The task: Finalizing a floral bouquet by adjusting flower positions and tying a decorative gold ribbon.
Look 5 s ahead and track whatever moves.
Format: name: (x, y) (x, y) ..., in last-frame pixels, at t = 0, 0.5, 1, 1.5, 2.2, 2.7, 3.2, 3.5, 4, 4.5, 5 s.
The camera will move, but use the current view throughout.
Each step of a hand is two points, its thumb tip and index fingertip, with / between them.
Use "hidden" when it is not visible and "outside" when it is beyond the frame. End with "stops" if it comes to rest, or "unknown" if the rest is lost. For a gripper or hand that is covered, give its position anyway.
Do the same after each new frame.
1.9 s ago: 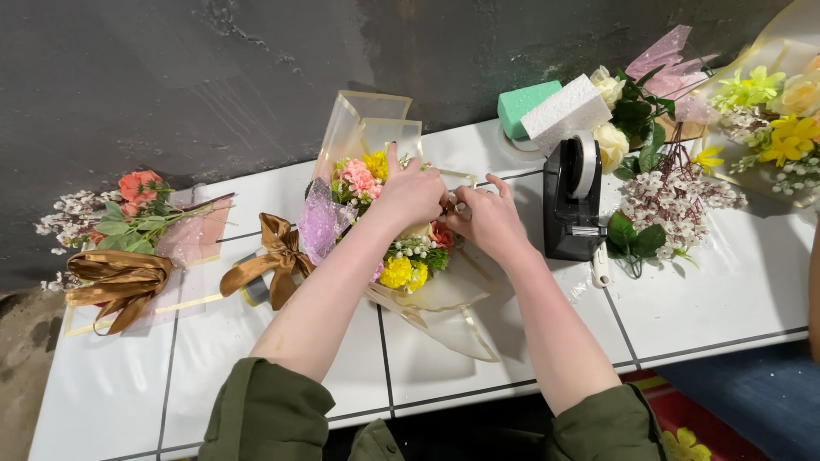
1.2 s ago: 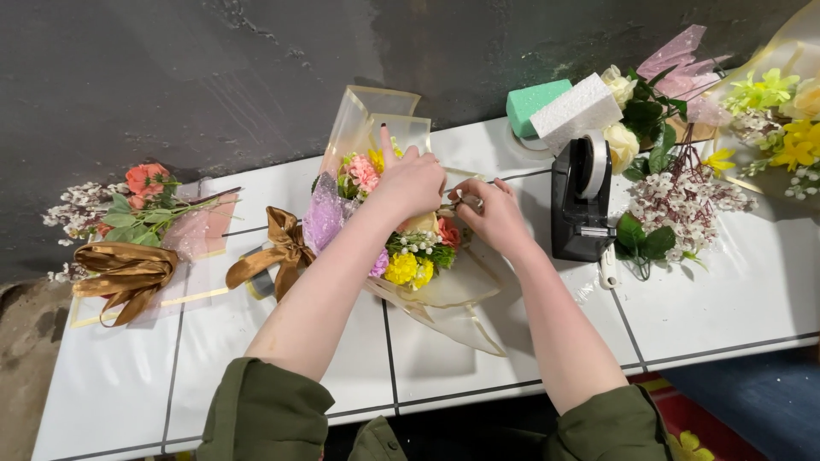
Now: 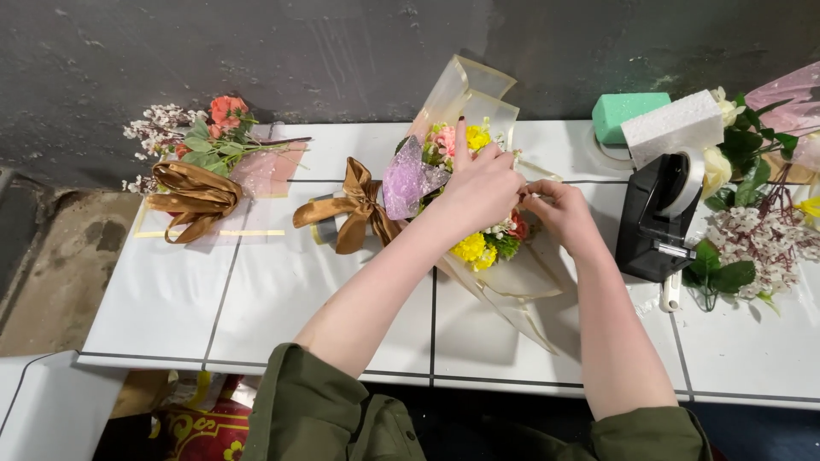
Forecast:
wrapped mixed bouquet with gold bow: (456, 205) (453, 204) (448, 206) (450, 202) (445, 201) (445, 201) (445, 201) (445, 201) (444, 204) (435, 204) (433, 204)
coral flower stem: (227, 115) (227, 115) (227, 115) (227, 115) (231, 114) (237, 86) (540, 145) (586, 145) (552, 162) (543, 167) (542, 167)
left hand: (515, 190)/(515, 190) (514, 193)/(514, 191) (510, 184)/(510, 189) (441, 94)/(455, 90) (265, 128)/(259, 136) (265, 116)/(271, 108) (498, 163)/(509, 161) (542, 167)/(550, 177) (507, 186)/(507, 179) (500, 172)/(496, 172) (500, 172)/(495, 172)
right hand: (527, 204)/(521, 199) (530, 187)/(520, 188) (535, 202)/(531, 197) (529, 195)/(525, 187) (529, 195)/(522, 188) (535, 181)/(529, 174) (517, 191)/(526, 170) (575, 171)/(620, 131) (545, 180)/(561, 162) (536, 183)/(551, 168) (528, 183)/(545, 168)

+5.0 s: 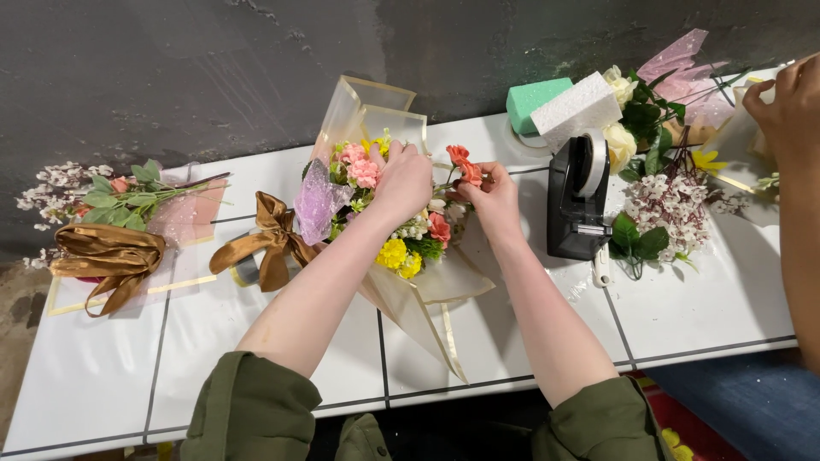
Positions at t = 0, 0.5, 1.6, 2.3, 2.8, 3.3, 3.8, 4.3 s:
coral flower stem: (463, 168) (460, 168) (447, 172) (451, 180) (453, 181) (453, 181) (453, 181) (462, 177)
left hand: (426, 178)/(423, 178) (427, 178)/(423, 179) (415, 180)/(407, 175) (415, 169)/(419, 175) (254, 251)/(232, 219) (277, 289)/(236, 245) (246, 235)/(248, 220) (278, 237)/(272, 258)
right hand: (453, 186)/(467, 168) (456, 187)/(468, 172) (448, 183)/(463, 138) (504, 179)/(491, 151) (479, 196)/(477, 190) (494, 197)/(488, 180) (489, 182)/(486, 172) (459, 195)/(454, 191)

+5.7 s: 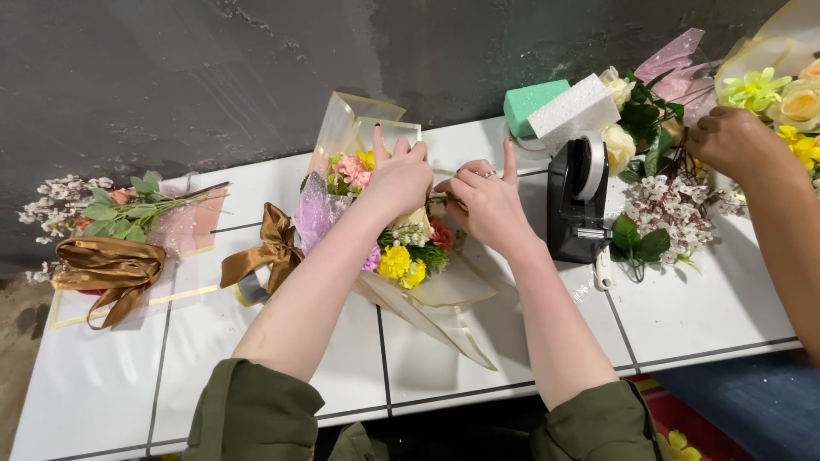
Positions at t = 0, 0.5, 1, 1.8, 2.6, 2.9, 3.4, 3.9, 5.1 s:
right hand: (450, 199)/(446, 190) (452, 201)/(451, 199) (450, 200)/(448, 196) (459, 196)/(455, 195) (448, 195)/(452, 191) (453, 192)/(451, 184) (448, 193)/(451, 191) (503, 176)/(498, 155) (496, 189)/(483, 181)

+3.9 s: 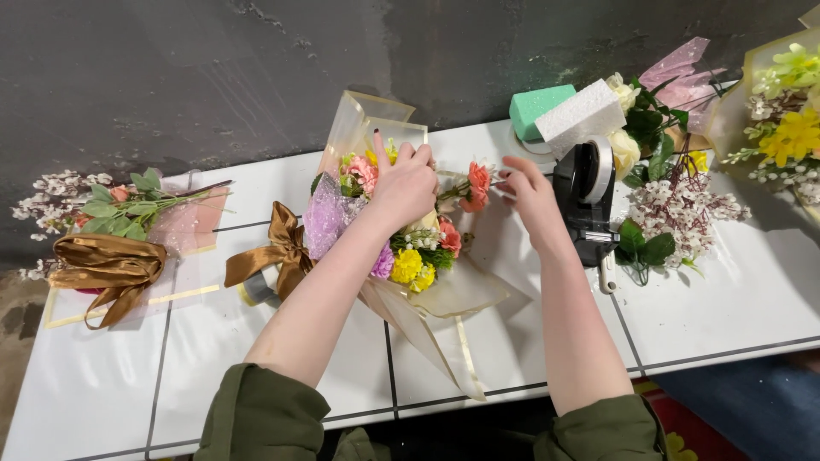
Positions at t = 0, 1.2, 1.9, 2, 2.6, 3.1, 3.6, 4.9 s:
wrapped mixed bouquet with gold bow: (379, 230) (379, 230) (379, 236) (379, 236) (378, 247) (374, 259) (375, 259) (381, 251)
coral flower stem: (475, 187) (477, 189) (477, 225) stops
left hand: (429, 192)/(429, 193) (433, 191)/(431, 191) (290, 155)/(303, 124) (259, 191)/(262, 165) (291, 286)/(257, 250) (292, 294)/(257, 253) stops
right hand: (511, 178)/(506, 158) (504, 192)/(490, 184) (519, 176)/(509, 166) (518, 177)/(509, 167) (414, 232)/(412, 232) (396, 273)/(397, 269) (379, 224)/(377, 218) (456, 209)/(444, 188)

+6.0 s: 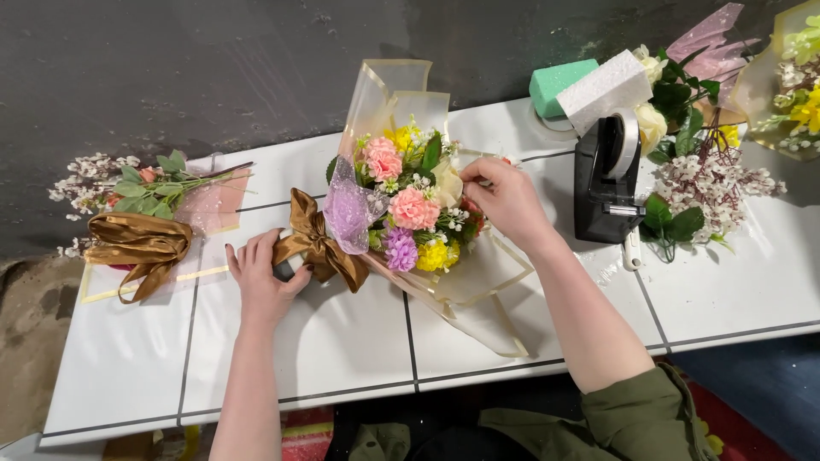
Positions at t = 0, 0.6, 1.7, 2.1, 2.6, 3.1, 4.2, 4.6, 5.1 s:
wrapped mixed bouquet with gold bow: (397, 211) (396, 209) (384, 203) (389, 204) (399, 196) (403, 195) (381, 195) stops
coral flower stem: (499, 176) (499, 176) (499, 176) (499, 176) (499, 165) (490, 161) (490, 161) (477, 166) (481, 157)
left hand: (307, 267)/(279, 229) (305, 268)/(278, 231) (296, 258)/(272, 229) (296, 257)/(271, 228) (381, 169)/(396, 161) (454, 153)/(444, 152) (449, 290)/(456, 286) (495, 330)/(481, 328) (487, 317)/(479, 319)
right hand: (468, 188)/(462, 180) (483, 178)/(481, 174) (528, 167)/(514, 151) (494, 217)/(486, 211) (508, 165)/(503, 155) (483, 183)/(474, 166) (522, 169)/(511, 156) (501, 189)/(485, 166) (465, 208)/(464, 195)

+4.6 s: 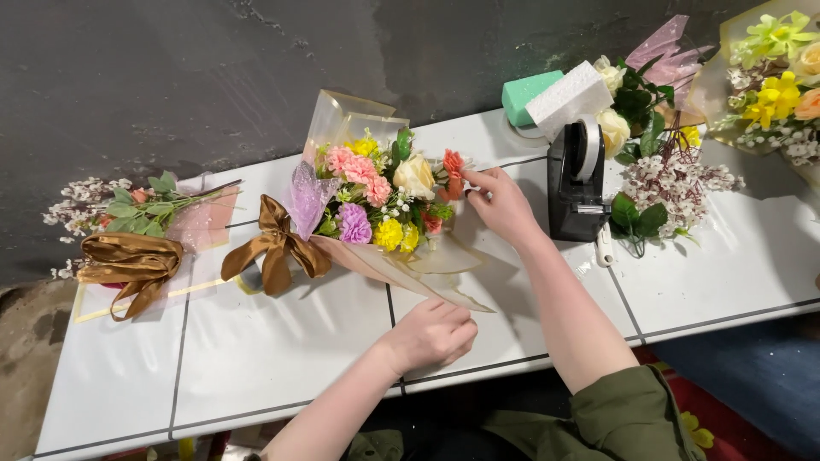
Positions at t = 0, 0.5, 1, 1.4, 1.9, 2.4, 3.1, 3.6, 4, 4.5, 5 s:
left hand: (475, 330)/(462, 328) (468, 318)/(460, 321) stops
right hand: (477, 195)/(461, 174) (443, 215)/(441, 202) (451, 194)/(456, 175) (435, 216)/(430, 211) (450, 221)/(452, 224) (468, 211)/(469, 215) (456, 200)/(460, 219) (457, 194)/(453, 189) (453, 196)/(449, 182) (459, 195)/(461, 194) (453, 203)/(453, 191)

